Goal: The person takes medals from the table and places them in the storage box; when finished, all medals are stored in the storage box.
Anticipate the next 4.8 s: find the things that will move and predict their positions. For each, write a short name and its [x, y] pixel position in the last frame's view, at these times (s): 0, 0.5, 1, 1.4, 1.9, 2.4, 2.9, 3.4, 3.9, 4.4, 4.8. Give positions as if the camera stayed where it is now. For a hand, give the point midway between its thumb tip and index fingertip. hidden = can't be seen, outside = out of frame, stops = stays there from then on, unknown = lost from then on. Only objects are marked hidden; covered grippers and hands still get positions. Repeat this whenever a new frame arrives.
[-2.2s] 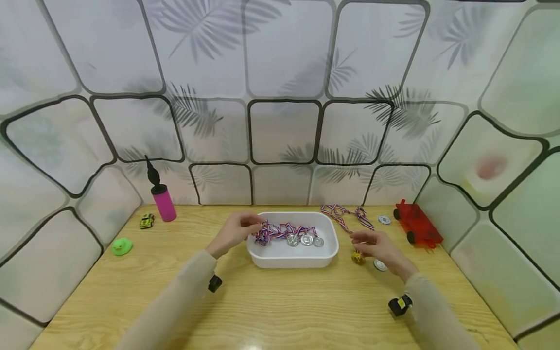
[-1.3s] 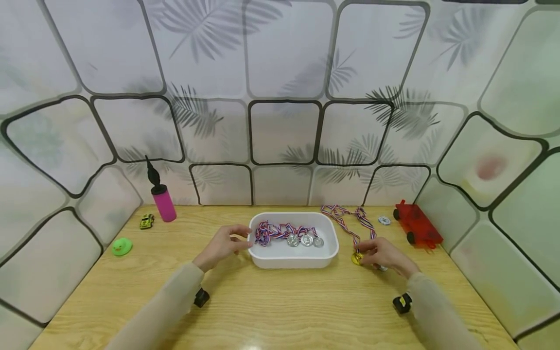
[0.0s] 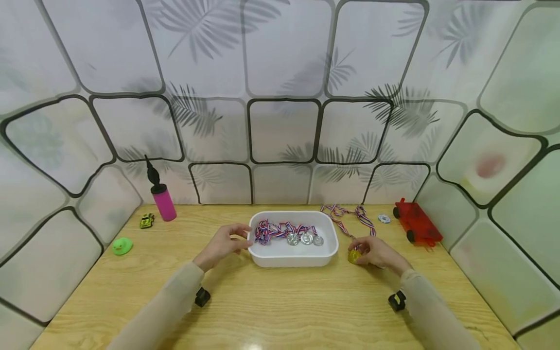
gold medal with striped ribbon: [353, 256] [351, 238] [354, 212] [357, 190] [357, 171] [353, 156] [335, 176] [310, 195] [283, 213] [269, 225] [262, 229]
right hand: [351, 256] [350, 232] [352, 208] [355, 184] [357, 164] [351, 149] [332, 169] [307, 188] [281, 206] [267, 224] [261, 224]

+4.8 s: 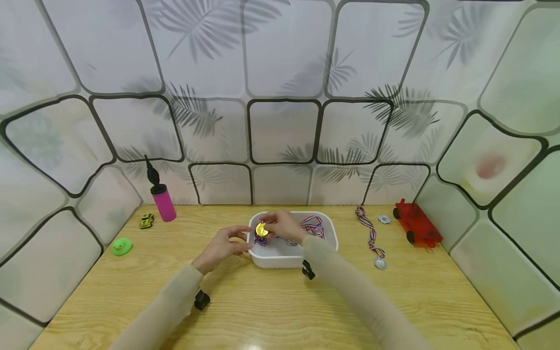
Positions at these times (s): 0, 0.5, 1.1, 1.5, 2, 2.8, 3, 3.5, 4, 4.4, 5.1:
gold medal with striped ribbon: [262, 229] [261, 237] [259, 240] stops
right hand: [261, 225] [262, 232] [263, 236] [270, 230] [288, 221] [328, 221] [336, 226] [358, 244] [375, 253] [380, 259] [377, 262]

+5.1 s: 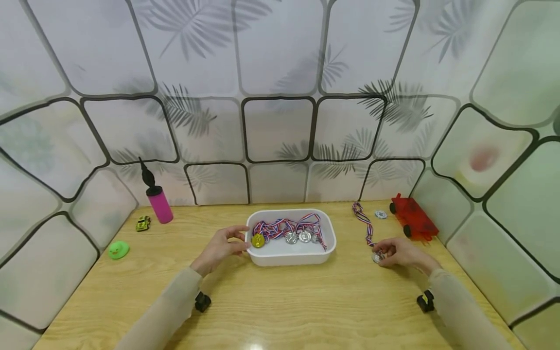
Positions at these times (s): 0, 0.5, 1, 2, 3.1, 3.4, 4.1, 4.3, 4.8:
silver medal with striped ribbon: [378, 257] [374, 252] [367, 242] [365, 208] [359, 200] [358, 198] [360, 178] [360, 171] [355, 155]
right hand: [375, 257] [371, 248] [364, 236] [364, 201] [358, 195] [356, 195] [358, 175] [358, 168] [354, 153]

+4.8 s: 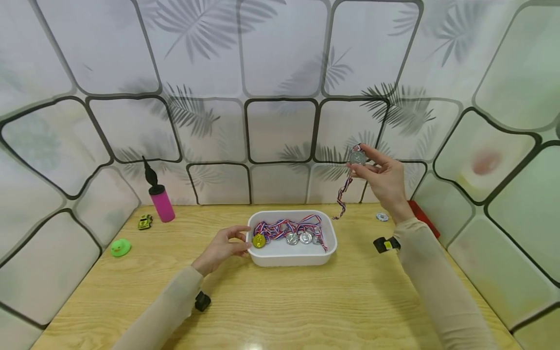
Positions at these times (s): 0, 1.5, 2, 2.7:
silver medal with striped ribbon: [357, 157] [294, 200] [281, 212] [276, 233]
right hand: [356, 155] [293, 199] [279, 212] [275, 230]

